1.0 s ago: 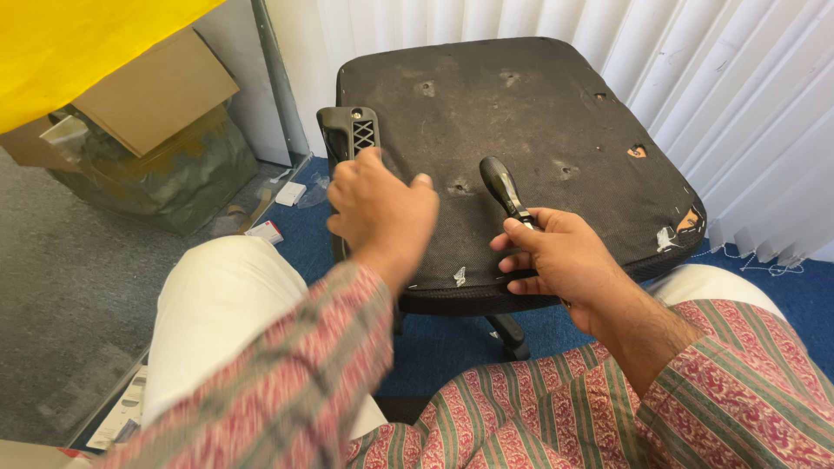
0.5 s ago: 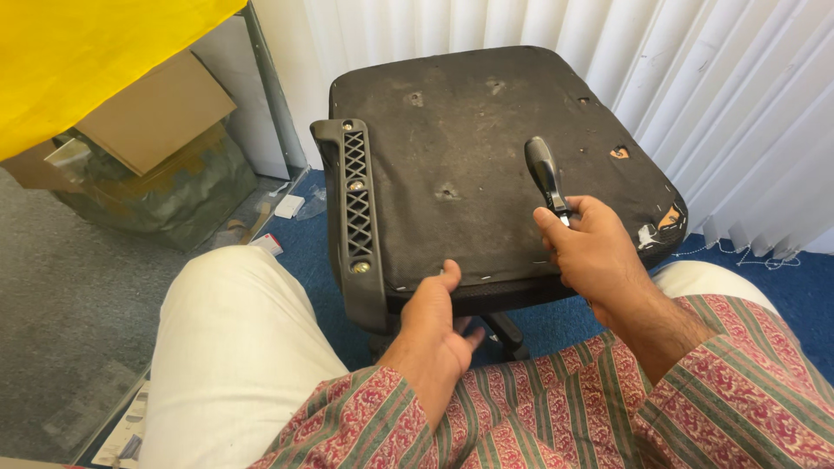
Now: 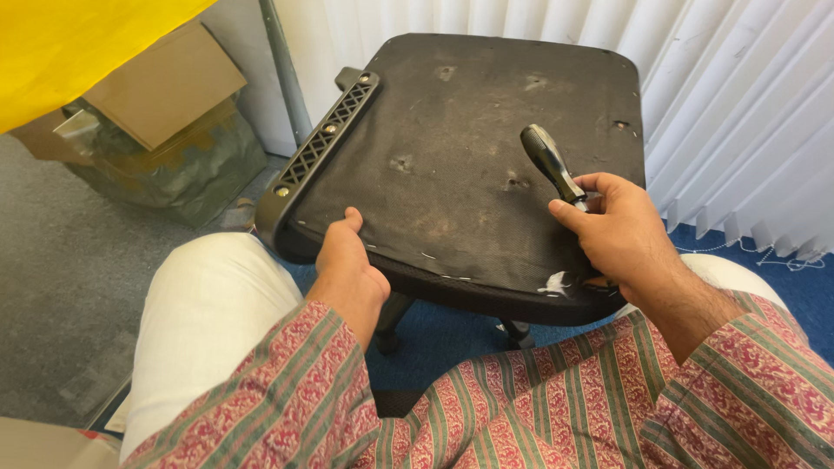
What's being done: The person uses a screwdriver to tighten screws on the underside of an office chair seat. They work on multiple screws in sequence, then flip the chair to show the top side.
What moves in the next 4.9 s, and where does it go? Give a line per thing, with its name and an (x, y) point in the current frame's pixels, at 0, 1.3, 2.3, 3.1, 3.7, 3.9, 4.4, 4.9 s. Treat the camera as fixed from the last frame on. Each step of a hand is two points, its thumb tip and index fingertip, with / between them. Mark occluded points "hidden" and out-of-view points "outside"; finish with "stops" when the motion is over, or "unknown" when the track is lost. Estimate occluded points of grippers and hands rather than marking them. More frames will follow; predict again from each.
black-handled screwdriver: (558, 175) (444, 222) (447, 214) (457, 211) (467, 213) (476, 213) (423, 242) (239, 329)
black office chair seat with attached armrest: (476, 163) (475, 156) (474, 147) (472, 144) (476, 141) (483, 140) (467, 164) (467, 164)
left hand: (352, 205)/(357, 220) (402, 245)/(414, 257) (409, 243)/(423, 256) (417, 236)/(418, 251) (420, 240)/(412, 250) (416, 256)/(399, 262) (370, 282)/(359, 276) (218, 381)/(243, 372)
right hand: (555, 206)/(564, 198) (459, 322)/(458, 213) (470, 311)/(466, 212) (479, 292)/(483, 215) (487, 266)/(497, 224) (494, 260)/(505, 218) (437, 265)/(450, 296) (292, 348)/(319, 393)

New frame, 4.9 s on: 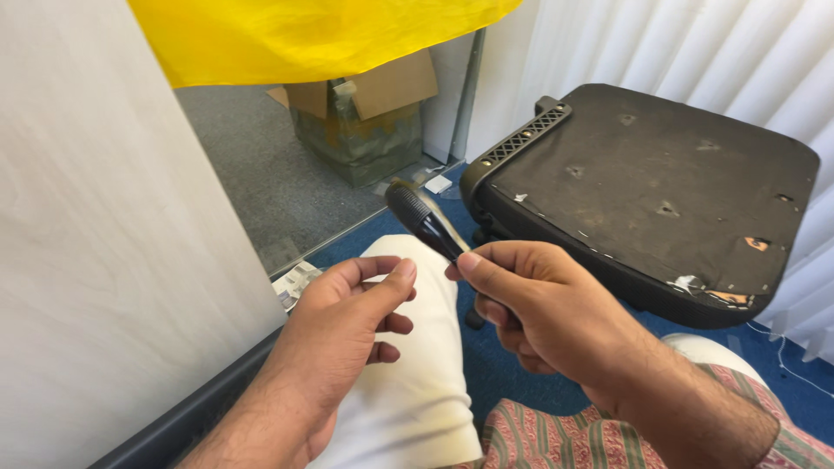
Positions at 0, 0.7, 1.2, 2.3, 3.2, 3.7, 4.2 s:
black-handled screwdriver: (438, 232) (332, 243) (210, 310) outside outside outside outside
left hand: (412, 261)/(409, 274) (265, 287)/(290, 293) (166, 364)/(194, 366) outside outside outside outside
right hand: (469, 259)/(474, 301) (357, 282)/(356, 271) (224, 353)/(233, 325) outside outside outside outside

